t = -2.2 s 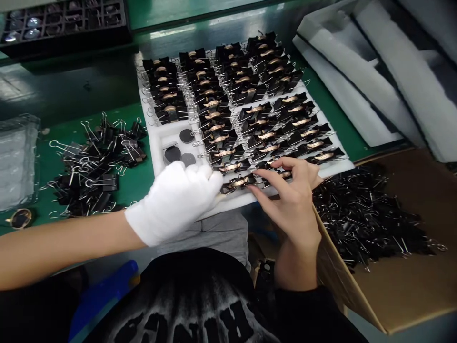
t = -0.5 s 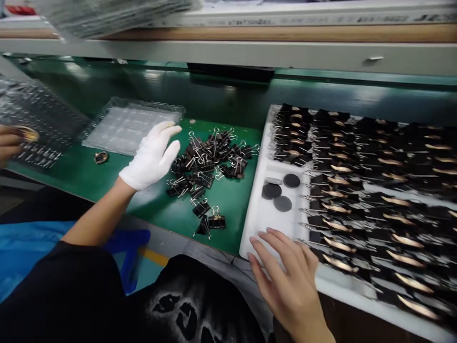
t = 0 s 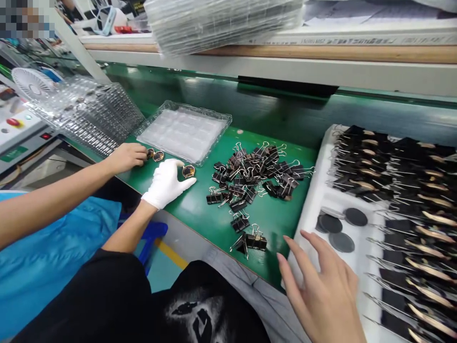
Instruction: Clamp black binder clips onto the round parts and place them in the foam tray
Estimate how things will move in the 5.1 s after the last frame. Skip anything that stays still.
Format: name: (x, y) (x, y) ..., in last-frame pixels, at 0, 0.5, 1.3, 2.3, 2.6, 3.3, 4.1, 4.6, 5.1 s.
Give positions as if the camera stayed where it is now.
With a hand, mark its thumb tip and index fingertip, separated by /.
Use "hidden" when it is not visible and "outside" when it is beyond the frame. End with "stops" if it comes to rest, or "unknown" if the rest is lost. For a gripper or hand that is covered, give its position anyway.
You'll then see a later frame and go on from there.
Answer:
gold-rimmed round part: (188, 171) (202, 170) (304, 226) (340, 303) (353, 324) (352, 288) (323, 253) (334, 270) (350, 237)
black round pad: (341, 242) (340, 236) (312, 228) hidden hidden (356, 297) (342, 282) (334, 272) (355, 241)
black binder clip: hidden hidden hidden hidden hidden hidden (323, 229) (331, 237) (341, 235)
left hand: (192, 176)/(182, 165) (210, 179)/(203, 145) (316, 237)/(360, 207) (364, 238)/(352, 221) (360, 263)/(340, 243) (272, 183)/(258, 180) (308, 239)/(274, 208) (307, 236)/(278, 214) (318, 232)/(287, 219)
right hand: (283, 259)/(287, 241) (343, 248)/(347, 230) (323, 250)/(329, 229) (340, 310)/(398, 323) (359, 336)/outside (360, 300)/(396, 302) (316, 250)/(328, 243) (341, 267)/(349, 262) (373, 242)/(355, 234)

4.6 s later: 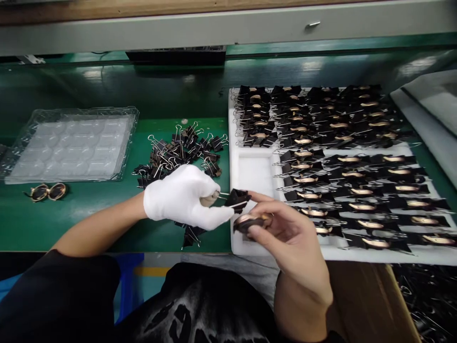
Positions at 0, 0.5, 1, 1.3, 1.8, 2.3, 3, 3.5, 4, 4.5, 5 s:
gold-rimmed round part: (253, 222) (258, 189) (282, 202) (254, 204) (244, 218) (250, 216) (263, 222) (245, 205) (253, 206) (254, 202) (243, 230)
black round pad: (251, 226) (259, 192) (282, 204) (255, 205) (244, 222) (250, 220) (265, 224) (246, 206) (254, 207) (254, 203) (244, 236)
black binder clip: (238, 200) (242, 194) (266, 213) (248, 223) (236, 233) (240, 231) (254, 238) (243, 223) (249, 223) (249, 219) (236, 245)
black binder clip: hidden hidden hidden (215, 159) (240, 194) (246, 197) (241, 192) hidden hidden hidden hidden
black binder clip: hidden hidden hidden hidden hidden hidden hidden hidden (221, 178) (221, 173) (245, 203)
left hand: (223, 208)/(192, 203) (228, 201)/(200, 205) (212, 158)/(196, 158) (213, 164)/(197, 175) (230, 199)/(205, 192) (234, 209)/(208, 200) (219, 189)/(186, 195) (222, 175)/(199, 186) (217, 184)/(211, 173) (220, 179)/(205, 181) (232, 215)/(203, 196)
right hand: (247, 223)/(251, 215) (258, 190)/(254, 187) (285, 198)/(279, 194) (253, 202)/(245, 200) (237, 220)/(232, 211) (243, 219)/(242, 212) (252, 222)/(245, 216) (243, 202)/(236, 195) (253, 202)/(244, 196) (249, 201)/(243, 190) (235, 235)/(229, 227)

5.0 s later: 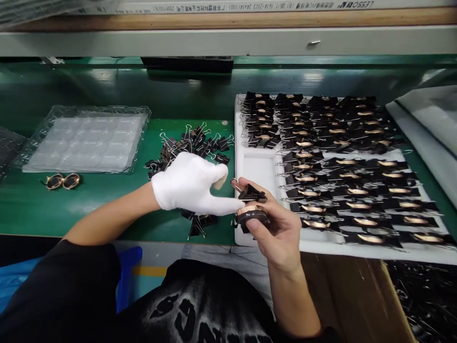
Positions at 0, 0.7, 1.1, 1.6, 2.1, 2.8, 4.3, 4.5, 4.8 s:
gold-rimmed round part: (251, 214) (263, 209) (263, 212) (258, 204) (234, 179) (268, 141) (260, 155) stops
gold-rimmed round part: (71, 181) (71, 181) (71, 181) (71, 181) (71, 181) (71, 181) (67, 186) (99, 193) (120, 193)
black round pad: (252, 219) (264, 211) hidden hidden hidden hidden hidden hidden hidden
black binder clip: (244, 227) (254, 225) (275, 216) (271, 211) hidden hidden hidden hidden hidden
black binder clip: (251, 194) (242, 187) (244, 208) (245, 198) (242, 168) hidden hidden hidden hidden
left hand: (240, 204)/(213, 187) (230, 189)/(203, 188) (233, 214)/(206, 206) (235, 201)/(221, 197) (245, 186)/(242, 160) (269, 157)/(260, 150) (84, 191)/(73, 181) (112, 195)/(104, 185) (134, 196)/(123, 180)
right hand: (244, 219)/(239, 211) (257, 210)/(249, 205) (255, 216)/(251, 215) (252, 209)/(250, 209) (229, 207)/(243, 184) (241, 220)/(232, 209) unknown

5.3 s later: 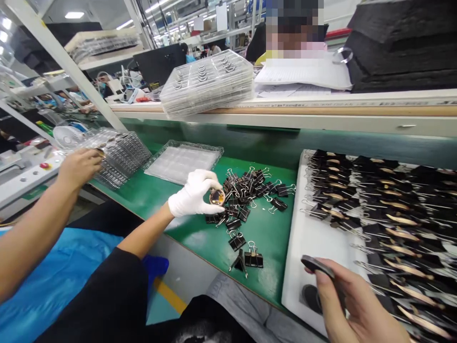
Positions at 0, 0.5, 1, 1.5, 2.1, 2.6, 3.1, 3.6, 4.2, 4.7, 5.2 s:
gold-rimmed round part: (217, 197) (276, 230) (310, 253) (299, 254) (289, 255) (332, 246) (293, 237) (278, 230) (283, 226) (269, 228) (279, 230)
black round pad: (317, 266) (285, 230) (311, 252) (299, 253) (288, 253) (330, 245) (290, 236) (276, 229) (281, 227) (267, 227) (278, 230)
black binder clip: hidden hidden hidden hidden (298, 235) (295, 224) (299, 226) (287, 222) (271, 207) (275, 213) (284, 219)
left hand: (222, 210)/(218, 191) (285, 241)/(280, 223) (264, 211)/(251, 205) (250, 213)/(236, 205) (288, 241)/(260, 222) (287, 230)/(264, 220) (291, 206)/(295, 214) (291, 182)/(292, 210) (291, 178)/(276, 200) (289, 181)/(282, 201) (294, 204)/(270, 210)
right hand: (310, 274)/(306, 260) (286, 254)/(279, 227) (306, 253)/(308, 247) (297, 253)/(299, 250) (285, 253)/(289, 249) (327, 244)/(333, 245) (285, 239)/(294, 236) (269, 233)/(277, 234) (283, 227)/(287, 235) (267, 230)/(275, 238) (277, 231)/(285, 241)

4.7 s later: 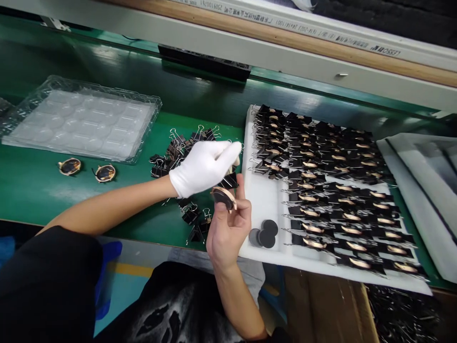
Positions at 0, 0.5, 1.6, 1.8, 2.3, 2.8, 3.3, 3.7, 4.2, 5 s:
gold-rimmed round part: (224, 198) (233, 198) (264, 210) (265, 209) (280, 204) (288, 204) (263, 213) (266, 212) (264, 217) (274, 225)
black round pad: (222, 200) (232, 200) (264, 211) (265, 211) (279, 206) (287, 207) (263, 214) (267, 214) (264, 218) hidden
black binder clip: (228, 181) (238, 186) (255, 192) (255, 193) (257, 200) (266, 205) (249, 224) (253, 229) (254, 234) (288, 230)
black binder clip: hidden hidden hidden hidden hidden hidden hidden (256, 196) (255, 200) (257, 221)
left hand: (243, 143)/(235, 167) (247, 168)/(223, 178) (244, 202)/(219, 201) (242, 202)/(217, 197) (243, 203)/(220, 198) (242, 180)/(225, 191) (231, 158)/(219, 160) (253, 178)/(223, 191) (252, 212)/(217, 197) (241, 221)/(218, 209)
right hand: (222, 202)/(229, 207) (231, 200)/(237, 206) (268, 208)/(265, 212) (270, 208)/(266, 211) (281, 201)/(275, 202) (291, 204)/(285, 203) (266, 208)/(257, 210) (267, 206)/(253, 203) (256, 216)/(251, 211) (261, 228)/(260, 227)

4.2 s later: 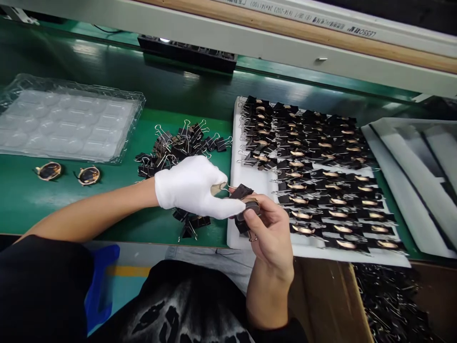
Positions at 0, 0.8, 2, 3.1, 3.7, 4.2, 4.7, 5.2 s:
gold-rimmed round part: (250, 208) (261, 215) (265, 170) (262, 170) stops
gold-rimmed round part: (89, 175) (89, 175) (89, 175) (89, 175) (89, 175) (89, 175) (89, 181) (137, 174)
black round pad: hidden hidden hidden (262, 219) (253, 215) (224, 208) (223, 213) (237, 205)
black binder clip: (241, 226) (275, 219) hidden hidden hidden hidden hidden hidden
black binder clip: (241, 192) (244, 213) hidden hidden hidden hidden hidden hidden
left hand: (239, 204)/(204, 192) (229, 214)/(205, 204) (253, 174)/(242, 163) (251, 174)/(242, 162) (191, 176)/(189, 162) (187, 158)/(174, 155) (106, 183)/(87, 167) (150, 186)/(131, 137)
right hand: (243, 208)/(239, 204) (249, 219)/(249, 219) (250, 223)/(251, 222) (267, 232)/(254, 219) (253, 219)/(252, 216) (223, 210)/(222, 204) (222, 219)/(221, 212) (237, 212)/(237, 205)

